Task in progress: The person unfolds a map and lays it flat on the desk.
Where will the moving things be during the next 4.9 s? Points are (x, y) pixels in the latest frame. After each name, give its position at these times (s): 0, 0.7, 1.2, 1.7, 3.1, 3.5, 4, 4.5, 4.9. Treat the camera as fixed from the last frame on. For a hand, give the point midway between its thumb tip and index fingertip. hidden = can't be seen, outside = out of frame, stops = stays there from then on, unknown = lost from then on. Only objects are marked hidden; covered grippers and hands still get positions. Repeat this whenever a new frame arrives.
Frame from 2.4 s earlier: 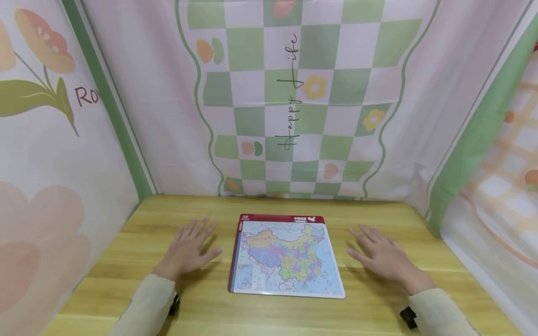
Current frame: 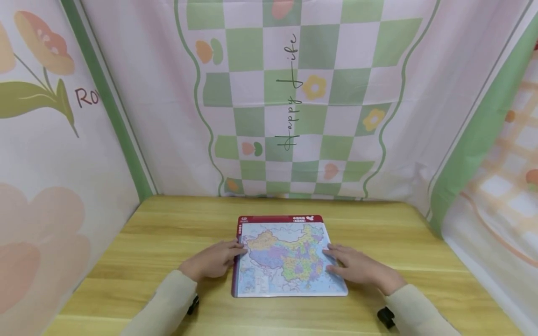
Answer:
left hand: (251, 256) (256, 263) (259, 266) (262, 270) (278, 281) (279, 282) (275, 276) (265, 254) (259, 245)
right hand: (336, 259) (336, 252) (336, 247) (334, 243) (326, 231) (325, 231) (327, 238) (333, 245) (339, 252)

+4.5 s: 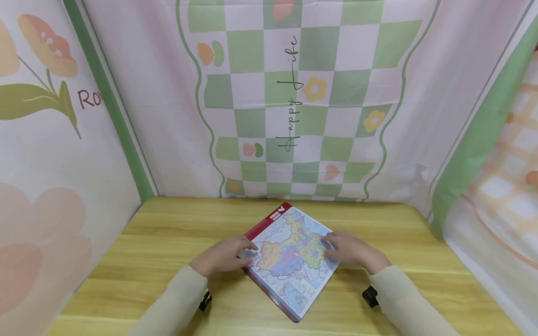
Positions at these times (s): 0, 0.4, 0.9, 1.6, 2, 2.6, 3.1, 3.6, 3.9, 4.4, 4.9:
left hand: (265, 254) (260, 245) (257, 244) (258, 246) (256, 250) (255, 256) (256, 261) (257, 268) (257, 272) (259, 275) (257, 259)
right hand: (334, 246) (340, 253) (344, 261) (344, 258) (344, 256) (342, 250) (339, 244) (336, 241) stops

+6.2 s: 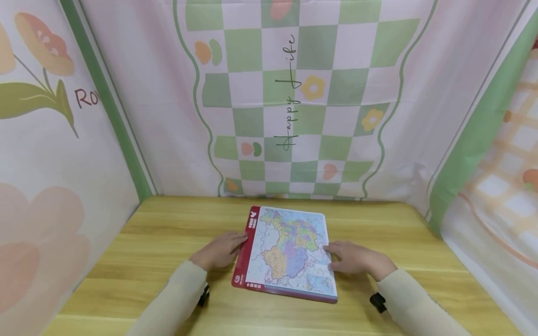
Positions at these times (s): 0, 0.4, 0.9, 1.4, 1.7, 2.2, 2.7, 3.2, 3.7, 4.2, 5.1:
folding map with red border: (287, 253) (286, 252) (286, 252) (286, 252) (286, 251) (287, 252) (287, 250) (286, 247) (286, 245) (288, 242) (290, 237)
left hand: (256, 244) (256, 247) (256, 248) (254, 241) (252, 237) (252, 236) (252, 234) (254, 236) (253, 233) (246, 231) (229, 228)

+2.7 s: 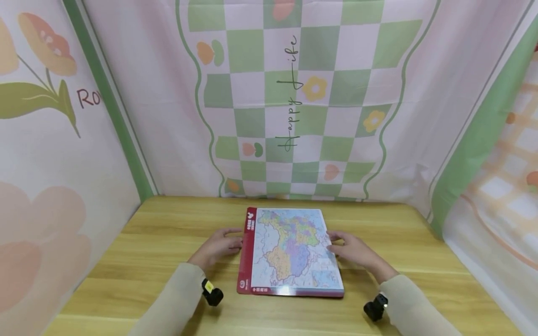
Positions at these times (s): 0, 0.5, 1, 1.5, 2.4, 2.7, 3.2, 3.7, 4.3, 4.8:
folding map with red border: (288, 251) (287, 248) (287, 245) (289, 243) (292, 238) (293, 238) (296, 237) (296, 237) (293, 240) (288, 246)
left hand: (253, 234) (255, 236) (254, 234) (247, 232) (230, 228) (224, 228) (211, 228) (198, 227) (187, 230) (179, 233)
right hand: (338, 240) (337, 238) (340, 235) (348, 231) (364, 229) (369, 230) (381, 233) (393, 240) (407, 239) (413, 240)

